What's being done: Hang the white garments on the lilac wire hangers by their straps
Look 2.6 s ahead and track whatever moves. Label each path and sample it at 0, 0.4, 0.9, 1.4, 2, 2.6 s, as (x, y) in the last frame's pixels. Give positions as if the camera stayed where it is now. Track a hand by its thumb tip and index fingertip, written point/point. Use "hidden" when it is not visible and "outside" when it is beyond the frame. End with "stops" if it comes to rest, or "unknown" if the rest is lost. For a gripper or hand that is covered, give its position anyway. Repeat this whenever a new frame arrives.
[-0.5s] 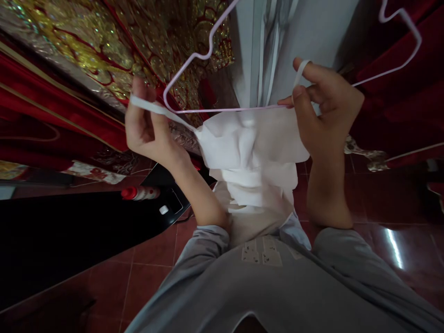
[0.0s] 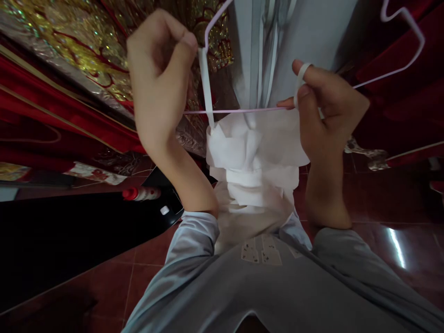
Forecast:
white ruffled garment with straps: (253, 166) (254, 168) (261, 161) (263, 164) (256, 166) (252, 166)
left hand: (199, 63)/(195, 52) (169, 88)/(182, 93) (176, 86)/(191, 97) (179, 96)/(189, 98) (209, 107)/(215, 117) (111, 94)/(114, 53)
right hand: (303, 97)/(296, 71) (289, 99)/(278, 81) (388, 70)/(441, 34) (350, 51)/(368, 22) (265, 122)/(258, 106) (271, 127)/(263, 110)

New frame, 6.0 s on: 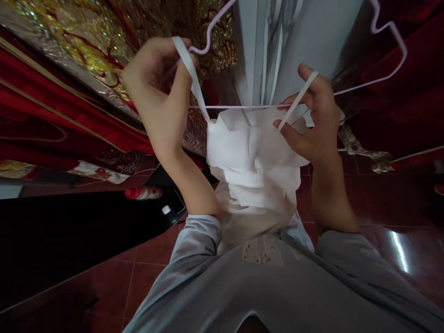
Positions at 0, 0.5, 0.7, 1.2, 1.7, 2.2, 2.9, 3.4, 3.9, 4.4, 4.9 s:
lilac wire hanger: (272, 106) (275, 105) (273, 105) (262, 105) (267, 107) (266, 105) (267, 106) (267, 105) (265, 107) (267, 107) (269, 107)
white ruffled garment with straps: (254, 168) (255, 170) (257, 170) (261, 164) (262, 166) (258, 167) (257, 167) (256, 165) (253, 168) (263, 167) (265, 167)
left hand: (193, 61)/(185, 52) (176, 67)/(184, 83) (190, 96)/(191, 98) (176, 86)/(183, 96) (180, 94)/(186, 96) (178, 89)/(185, 96) (169, 86)/(178, 71) (132, 95)/(134, 32) (157, 125)/(164, 103) (200, 103)/(211, 104) (203, 104)/(211, 109)
right hand: (268, 138)/(296, 73) (271, 136)/(299, 75) (270, 136)/(299, 76) (370, 96)/outside (354, 60)/(377, 35) (299, 112)/(302, 86) (275, 120)/(271, 109) (275, 123)/(267, 110) (270, 123)/(264, 109) (332, 94)/(333, 76) (357, 92)/(344, 83)

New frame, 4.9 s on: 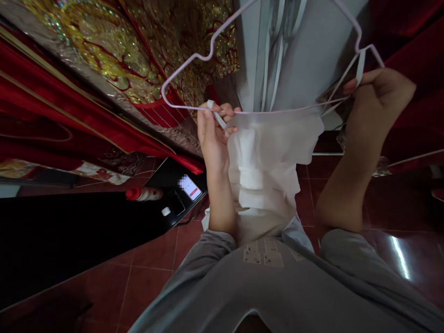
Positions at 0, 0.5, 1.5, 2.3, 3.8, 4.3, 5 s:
left hand: (208, 107)/(216, 112) (206, 108)/(216, 111) (211, 110)/(222, 112) (182, 88)/(175, 72) (192, 100)/(200, 101) (190, 94)/(197, 102) (197, 97)/(203, 106)
right hand: (353, 99)/(341, 91) (342, 95)/(330, 86) (275, 117)/(287, 92) (277, 127)/(284, 112) (332, 114)/(373, 73) (328, 98)/(358, 63) (288, 118)/(283, 108)

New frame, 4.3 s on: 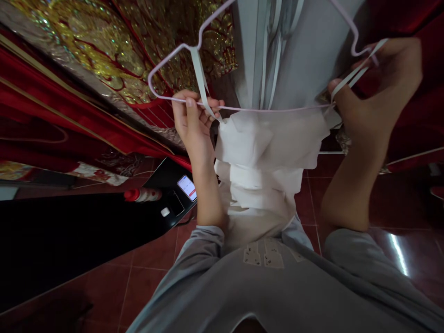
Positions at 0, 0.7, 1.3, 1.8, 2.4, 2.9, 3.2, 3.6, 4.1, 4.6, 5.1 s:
lilac wire hanger: (264, 110) (265, 110) (273, 110) (272, 110) (271, 109) (271, 109) (273, 111) (274, 111) (277, 111) stops
left hand: (186, 94)/(193, 102) (194, 97)/(199, 106) (199, 112)/(209, 123) (140, 96)/(135, 72) (205, 100)/(214, 107) (207, 103)/(218, 108) (205, 103)/(217, 109) (199, 103)/(212, 107) (206, 102)/(216, 103) (199, 109)/(205, 99) (177, 100)/(153, 75)
right hand: (327, 97)/(357, 61) (286, 118)/(281, 108) (281, 114)/(274, 113) (279, 119)/(272, 114) (327, 105)/(330, 86) (350, 84)/(342, 82) (373, 59)/(377, 22) (417, 63)/outside outside (286, 119)/(287, 105) (288, 119)/(290, 107)

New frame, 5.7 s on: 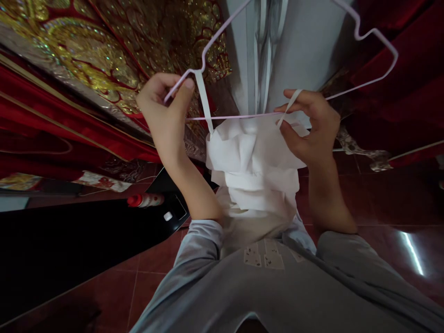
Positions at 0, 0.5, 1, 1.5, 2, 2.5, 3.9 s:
lilac wire hanger: (271, 114) (262, 112) (257, 113) (259, 113) (261, 112) (268, 113) (260, 114)
left hand: (189, 82)/(185, 89) (193, 105)/(206, 115) (190, 103)/(201, 116) (191, 105)/(200, 117) (193, 106)/(206, 115) (208, 120)/(218, 124) (203, 106)/(210, 111)
right hand: (279, 125)/(284, 97) (304, 118)/(329, 74) (361, 67)/(377, 60) (350, 52)/(372, 25) (350, 58)/(353, 35) (266, 125)/(255, 119) (360, 74)/(355, 65)

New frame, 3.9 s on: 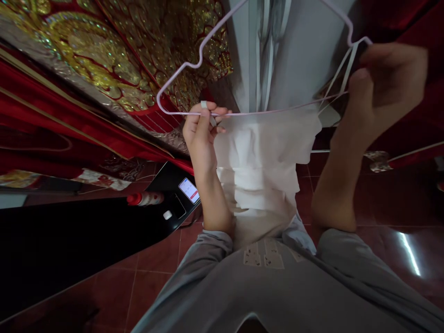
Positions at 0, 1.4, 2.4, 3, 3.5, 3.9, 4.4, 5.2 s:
lilac wire hanger: (262, 113) (276, 113) (273, 110) (273, 112) (273, 113) (266, 111) (265, 111) (270, 111)
left hand: (205, 104)/(212, 110) (208, 103)/(215, 110) (210, 119)/(207, 111) (220, 118)/(193, 74) (180, 72)/(182, 87) (166, 94)/(185, 104) (194, 94)/(180, 97) (204, 102)/(189, 101)
right hand: (363, 73)/(358, 65) (397, 23)/(357, 32) (270, 124)/(275, 96) (269, 125)/(273, 99) (268, 126)/(273, 98) (288, 125)/(312, 75) (354, 70)/(372, 53) (261, 124)/(257, 115)

